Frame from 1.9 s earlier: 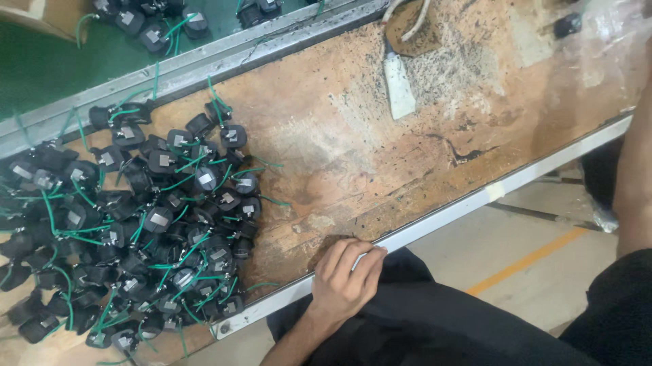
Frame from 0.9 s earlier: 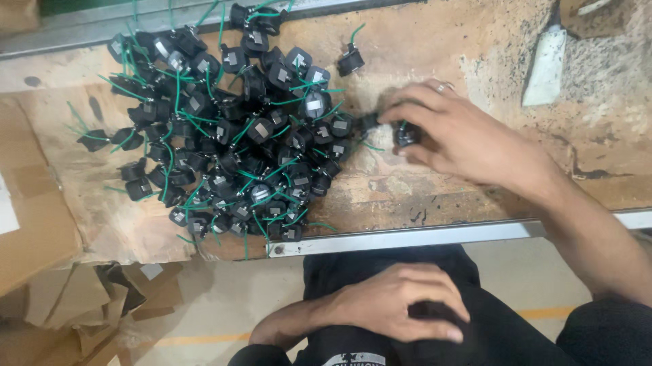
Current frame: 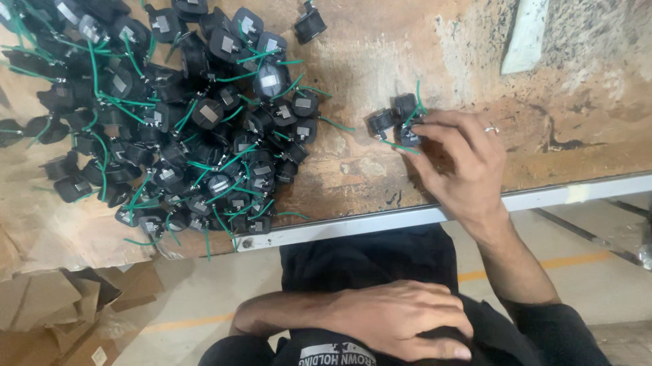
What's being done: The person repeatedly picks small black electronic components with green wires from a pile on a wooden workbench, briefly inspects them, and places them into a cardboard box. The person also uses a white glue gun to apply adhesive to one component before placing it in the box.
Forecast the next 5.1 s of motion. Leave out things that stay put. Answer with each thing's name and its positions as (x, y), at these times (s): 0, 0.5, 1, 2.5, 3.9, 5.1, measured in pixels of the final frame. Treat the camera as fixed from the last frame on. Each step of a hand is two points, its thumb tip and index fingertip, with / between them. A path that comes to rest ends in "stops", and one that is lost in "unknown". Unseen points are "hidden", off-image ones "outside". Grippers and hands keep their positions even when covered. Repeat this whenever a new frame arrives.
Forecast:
black component with green wire: (410, 134) (412, 137) (417, 191) (407, 215) (377, 148) (365, 142)
left hand: (456, 362)/(454, 348) outside/(424, 365) (428, 240)/(414, 219) (397, 217)/(401, 202) (374, 159)/(367, 134) (358, 149)/(349, 122)
right hand: (404, 148)/(421, 129) (405, 152)/(424, 134) (413, 207)/(430, 170) (414, 219)/(411, 208) (386, 153)/(384, 137) (379, 156)/(376, 143)

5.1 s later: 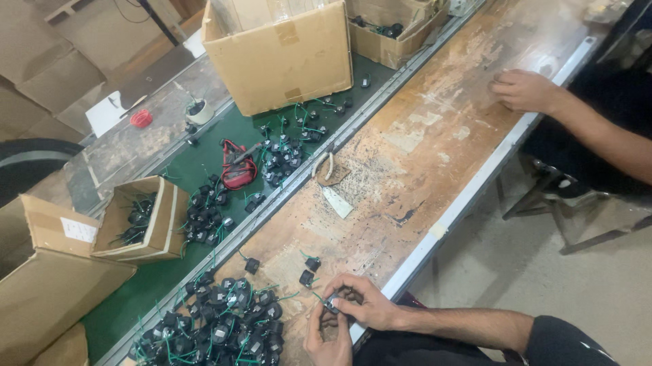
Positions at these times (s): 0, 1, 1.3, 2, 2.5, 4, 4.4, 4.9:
black component with green wire: (332, 303) (341, 296) (345, 296) (351, 298) (363, 313) (370, 317) (371, 320) (366, 324)
left hand: (342, 312)/(323, 300) (345, 306)/(329, 290) (347, 308)/(329, 293) (352, 309)/(334, 297) (369, 327)/(346, 305) (368, 322)/(353, 306) (371, 325)/(355, 307) (367, 337)/(351, 312)
right hand: (335, 303)/(328, 297) (347, 291)/(340, 285) (352, 293)/(345, 286) (361, 297)/(353, 288) (370, 313)/(358, 301) (376, 313)/(373, 303) (374, 315)/(374, 304) (374, 321)/(363, 306)

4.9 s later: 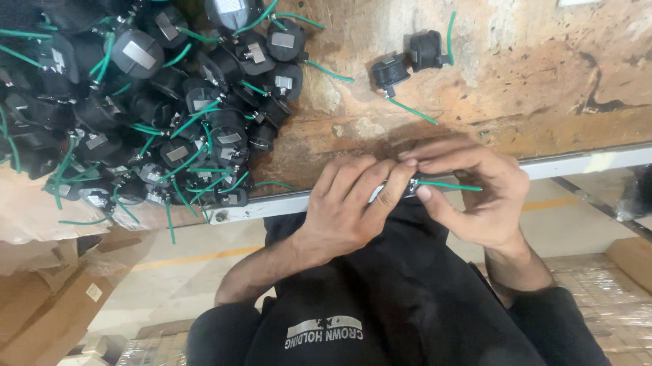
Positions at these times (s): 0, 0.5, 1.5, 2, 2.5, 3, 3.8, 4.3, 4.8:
black component with green wire: (410, 186) (410, 188) (512, 118) (512, 113) (479, 128) (478, 137) outside outside outside
black component with green wire: (426, 50) (426, 50) (426, 50) (439, 106) (427, 95) (440, 113) hidden hidden hidden
black component with green wire: (390, 71) (390, 71) (390, 71) (390, 71) (390, 71) (390, 71) (373, 145) (371, 177) (374, 178)
left hand: (393, 192)/(407, 160) (387, 201)/(403, 162) outside/(452, 355) (436, 355)/(468, 345) (467, 316)/(502, 314) (390, 128)/(404, 95) (372, 156)/(364, 154) (372, 155)/(363, 148) (379, 162)/(370, 159)
right hand: (421, 188)/(428, 167) (418, 187)/(428, 180) (458, 111)/(479, 79) (456, 94)/(470, 84) (405, 120)/(461, 70) (426, 132)/(456, 94) outside outside outside

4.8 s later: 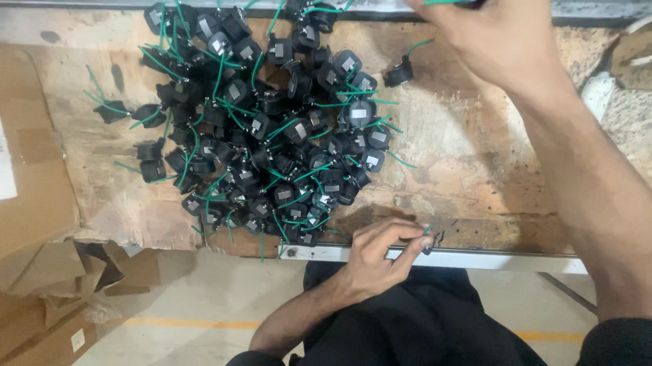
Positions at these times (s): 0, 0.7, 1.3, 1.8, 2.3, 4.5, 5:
black component with green wire: (513, 93) (475, 226) (452, 253) (463, 248) (485, 243) (486, 222) (491, 222)
black component with green wire: (428, 245) (424, 256) (429, 252) (436, 246) (463, 236) (464, 206) (467, 208)
pile of black components with green wires: (260, 122) (260, 122) (260, 122) (269, 143) (293, 139) (326, 163) (326, 163)
left hand: (426, 239)/(418, 235) (419, 237)/(415, 232) (394, 257)/(385, 236) (336, 225)/(248, 195) (384, 192)/(313, 153) unknown
right hand: (434, 26)/(434, 18) (460, 240)/(463, 196) (417, 276)/(426, 241) (422, 267)/(438, 237) (447, 258)/(464, 230) (463, 221)/(475, 193) (467, 223)/(475, 195)

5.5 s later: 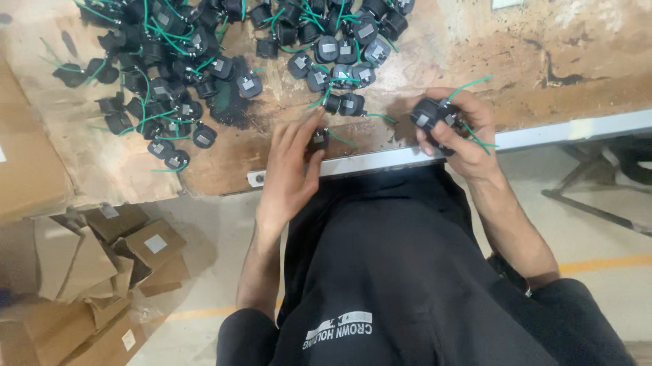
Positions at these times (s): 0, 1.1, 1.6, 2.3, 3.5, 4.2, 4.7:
black component with green wire: (449, 119) (437, 140) (448, 134) (447, 147) (438, 142) stops
black component with green wire: (319, 138) (406, 131) (426, 126) hidden hidden hidden hidden
black component with green wire: (318, 79) (318, 79) (318, 79) hidden (417, 129) (418, 129) (445, 117)
black component with green wire: (332, 103) (332, 103) (324, 107) (314, 113) (330, 134) (330, 134) (322, 151)
left hand: (320, 156)/(318, 112) (421, 145)/(410, 104) (365, 128)/(368, 102) (317, 124)/(312, 101) (418, 149)/(409, 105) (424, 143)/(413, 119) (339, 146)/(308, 119)
right hand: (438, 125)/(434, 92) (417, 145)/(422, 120) (418, 139)/(423, 114) (425, 156)/(436, 141) (413, 147)/(422, 121) (412, 147)/(434, 116) (442, 135)/(443, 108)

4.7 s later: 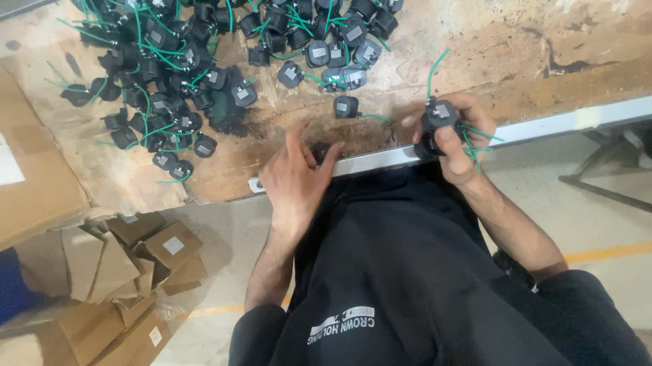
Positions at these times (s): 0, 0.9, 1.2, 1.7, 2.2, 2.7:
black component with green wire: (321, 153) (393, 129) (396, 132) (404, 134) (426, 122) (447, 114)
left hand: (338, 146)/(306, 122) (393, 145)/(380, 104) (385, 145)/(396, 110) (390, 144)/(399, 122) (384, 150)/(383, 130) (353, 124)/(343, 94)
right hand: (441, 131)/(441, 103) (397, 148)/(415, 124) (395, 147)/(415, 125) (401, 144)/(421, 117) (420, 140)/(425, 116) (482, 114)/(441, 102)

